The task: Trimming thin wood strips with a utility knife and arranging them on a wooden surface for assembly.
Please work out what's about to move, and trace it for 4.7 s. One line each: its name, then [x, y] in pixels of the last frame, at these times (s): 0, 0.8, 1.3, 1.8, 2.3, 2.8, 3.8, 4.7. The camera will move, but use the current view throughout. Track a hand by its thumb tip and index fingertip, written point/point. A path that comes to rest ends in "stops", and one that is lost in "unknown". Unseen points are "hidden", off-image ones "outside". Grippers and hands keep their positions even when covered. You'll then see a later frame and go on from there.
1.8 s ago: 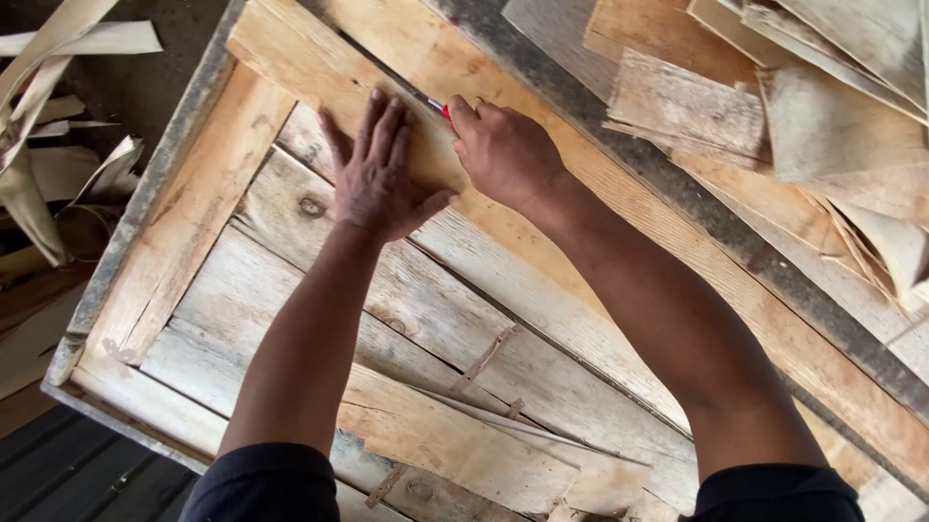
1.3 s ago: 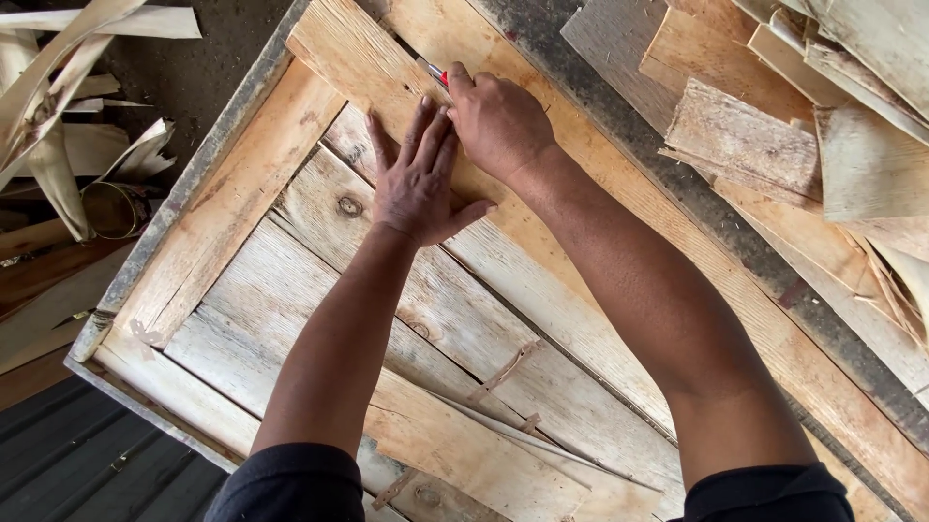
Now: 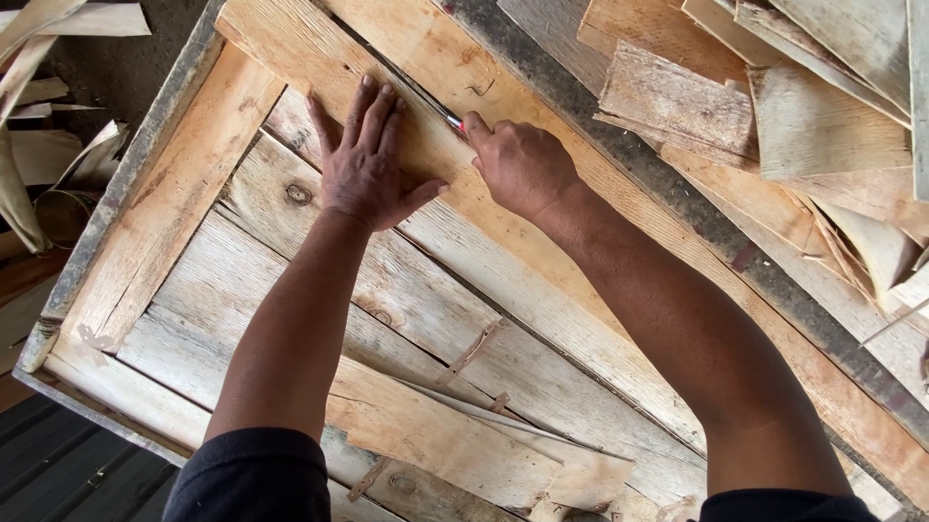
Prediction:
red utility knife: [462, 128] [492, 155] [516, 170] [484, 140] [472, 135] [491, 149] [535, 188] [619, 245]
right hand: [478, 164]/[472, 119] [510, 188]/[503, 145] [536, 203]/[523, 157] [495, 175]/[496, 127] [490, 170]/[484, 124] [502, 189]/[500, 135] [552, 225]/[544, 178] [588, 265]/[609, 228]

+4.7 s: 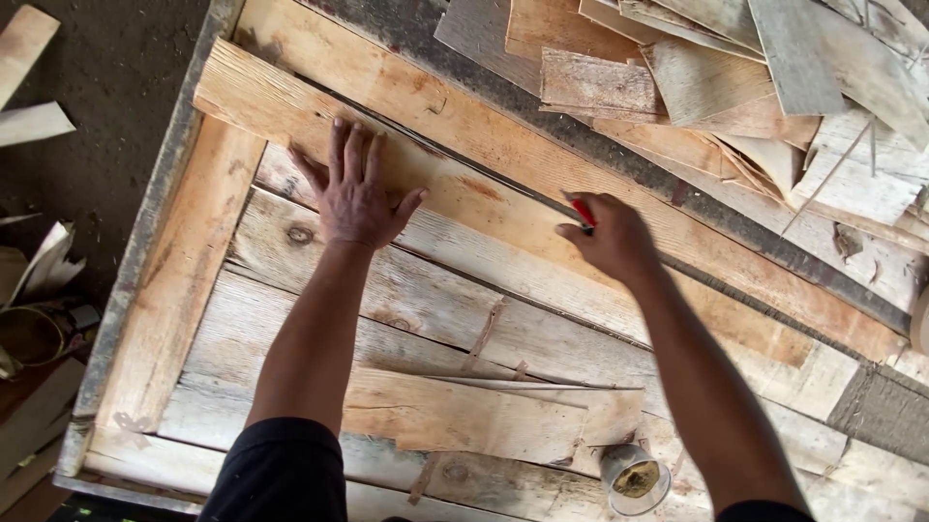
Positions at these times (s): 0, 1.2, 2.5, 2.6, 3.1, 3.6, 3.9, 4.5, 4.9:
red utility knife: [582, 212] [514, 198] [435, 170] [433, 168] [478, 35] [489, 263] [504, 266] [499, 357] [523, 342]
long narrow orange wood strip: [544, 232] [544, 232] [544, 232] [544, 232] [544, 232] [516, 260] [524, 269] [527, 346] [511, 375]
thin wood sliver: [457, 158] [457, 158] [411, 157] [407, 152] outside [460, 7] stops
left hand: [429, 190]/[381, 128] [407, 197]/[400, 160] [408, 207]/[399, 162] [406, 204]/[398, 161] [404, 195]/[396, 157] [411, 210]/[402, 163] [404, 241]/[408, 168] [381, 324]/[390, 263] [374, 287]/[376, 259]
right hand: [562, 234]/[570, 200] [507, 198]/[516, 193] [438, 177]/[444, 170] [437, 177]/[444, 167] [466, 33]/[481, 10] [474, 273]/[497, 227] [499, 283]/[514, 231] [497, 373]/[510, 316] [508, 350]/[524, 333]

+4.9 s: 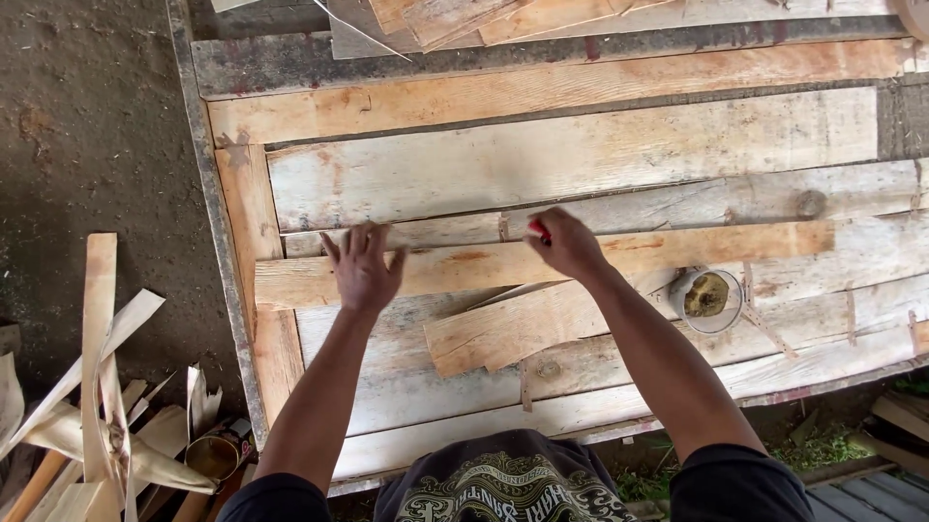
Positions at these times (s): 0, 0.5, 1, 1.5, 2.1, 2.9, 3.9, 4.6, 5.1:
red utility knife: [537, 228] [543, 197] [542, 196] [540, 191] [540, 190] [541, 191] [549, 181] [537, 257] [542, 222]
long narrow orange wood strip: [549, 262] [544, 261] [544, 261] [544, 261] [544, 261] [544, 261] [544, 261] [539, 260] [538, 223]
wide pale wood sheet: [575, 157] [572, 161] [569, 160] [567, 158] [567, 155] [575, 154] [568, 154] [559, 140] [559, 140]
left hand: [403, 250]/[390, 226] [372, 223]/[364, 202] [375, 223]/[360, 196] [374, 219]/[360, 193] [377, 218]/[359, 193] [378, 216]/[360, 192] [374, 216]/[360, 194] [386, 303]/[377, 258] [375, 271]/[366, 228]
right hand: [529, 240]/[534, 221] [539, 204]/[544, 191] [540, 201]/[545, 189] [539, 198]/[545, 185] [539, 198]/[544, 184] [540, 199]/[545, 185] [538, 194]/[548, 180] [541, 284]/[526, 238] [547, 253]/[530, 204]

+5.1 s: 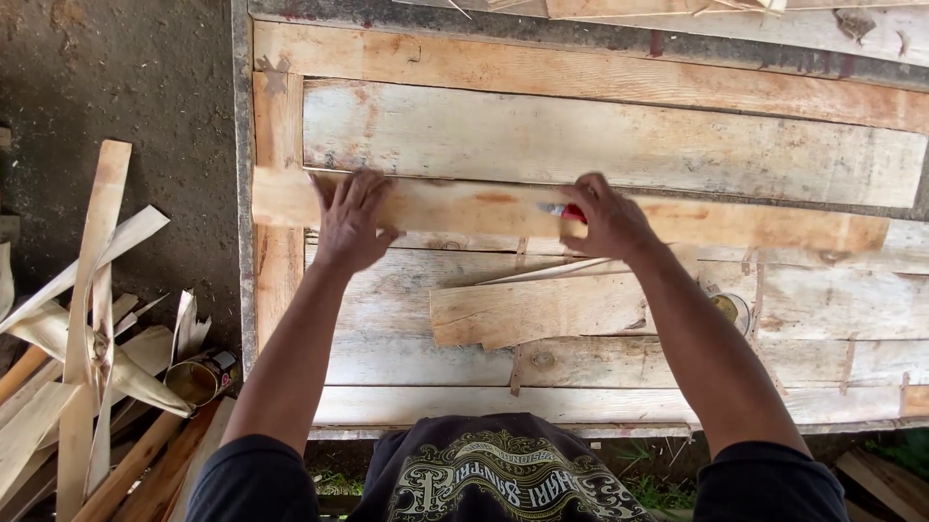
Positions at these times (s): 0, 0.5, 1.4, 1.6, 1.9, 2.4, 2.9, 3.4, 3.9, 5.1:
red utility knife: [570, 213] [562, 147] [631, 156] [628, 161] [626, 163] [625, 164] [631, 163] [633, 165] [632, 165] [624, 161]
long narrow orange wood strip: [563, 215] [554, 158] [569, 165] [566, 165] [565, 165] [574, 165] [572, 165] [575, 166] [576, 166] [565, 167]
left hand: [391, 230]/[392, 184] [400, 174]/[398, 120] [413, 162]/[410, 119] [416, 162]/[415, 114] [418, 163]/[413, 116] stops
right hand: [569, 245]/[562, 192] [560, 178]/[555, 127] [622, 181]/[624, 136] [618, 187]/[623, 137] stops

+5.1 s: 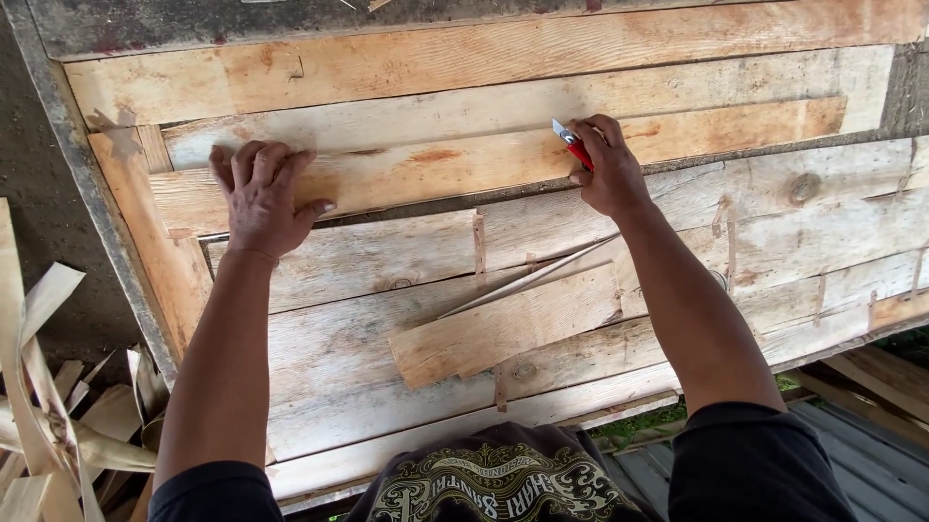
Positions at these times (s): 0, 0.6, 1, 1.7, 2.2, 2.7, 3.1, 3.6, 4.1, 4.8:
red utility knife: [576, 149] [570, 152] [570, 161] [574, 160] [572, 158] [570, 158] [570, 158] [576, 150] [576, 153] [329, 223]
left hand: [330, 205]/[310, 156] [333, 205]/[311, 157] [332, 206]/[310, 157] [330, 206]/[315, 155] [331, 205]/[316, 155] [332, 206]/[316, 154] [334, 205]/[315, 156] [337, 201]/[315, 152] [257, 211]/[255, 148] [245, 206]/[241, 124]
right hand: [570, 178]/[573, 124] [571, 181]/[572, 126] [576, 183]/[571, 129] [579, 177]/[573, 126] [578, 181]/[573, 127] [579, 180]/[573, 128] [577, 180]/[572, 130] [576, 173]/[575, 131] [573, 175]/[572, 126] [334, 232]/[329, 224]

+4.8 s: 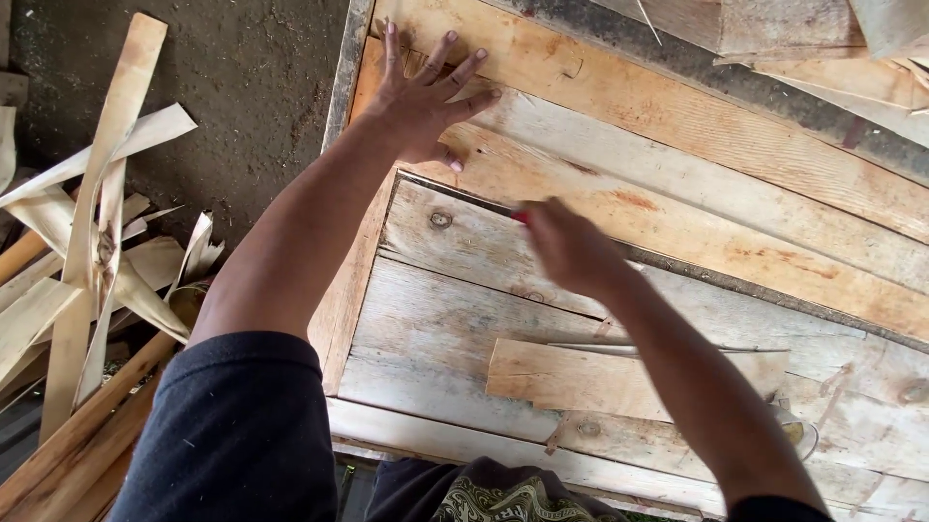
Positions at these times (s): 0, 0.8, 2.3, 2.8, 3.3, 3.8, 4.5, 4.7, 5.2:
red utility knife: [521, 218] [422, 180] [469, 195] [519, 210] [522, 210] [527, 213] [567, 228] [581, 233] [604, 240]
left hand: [458, 166]/[499, 95] [449, 164]/[493, 99] [459, 167]/[495, 118] [461, 165]/[493, 117] [498, 162]/[501, 109] [522, 173]/[525, 112] [518, 169]/[523, 110] [513, 170]/[520, 110] [508, 170]/[515, 112]
right hand: [525, 229]/[517, 217] [445, 190]/[446, 172] [505, 206]/[496, 198] [536, 217]/[544, 215] [554, 221]/[546, 216] [556, 222]/[551, 218] [593, 234]/[594, 234] [594, 237]/[608, 239] [615, 245]/[631, 247]

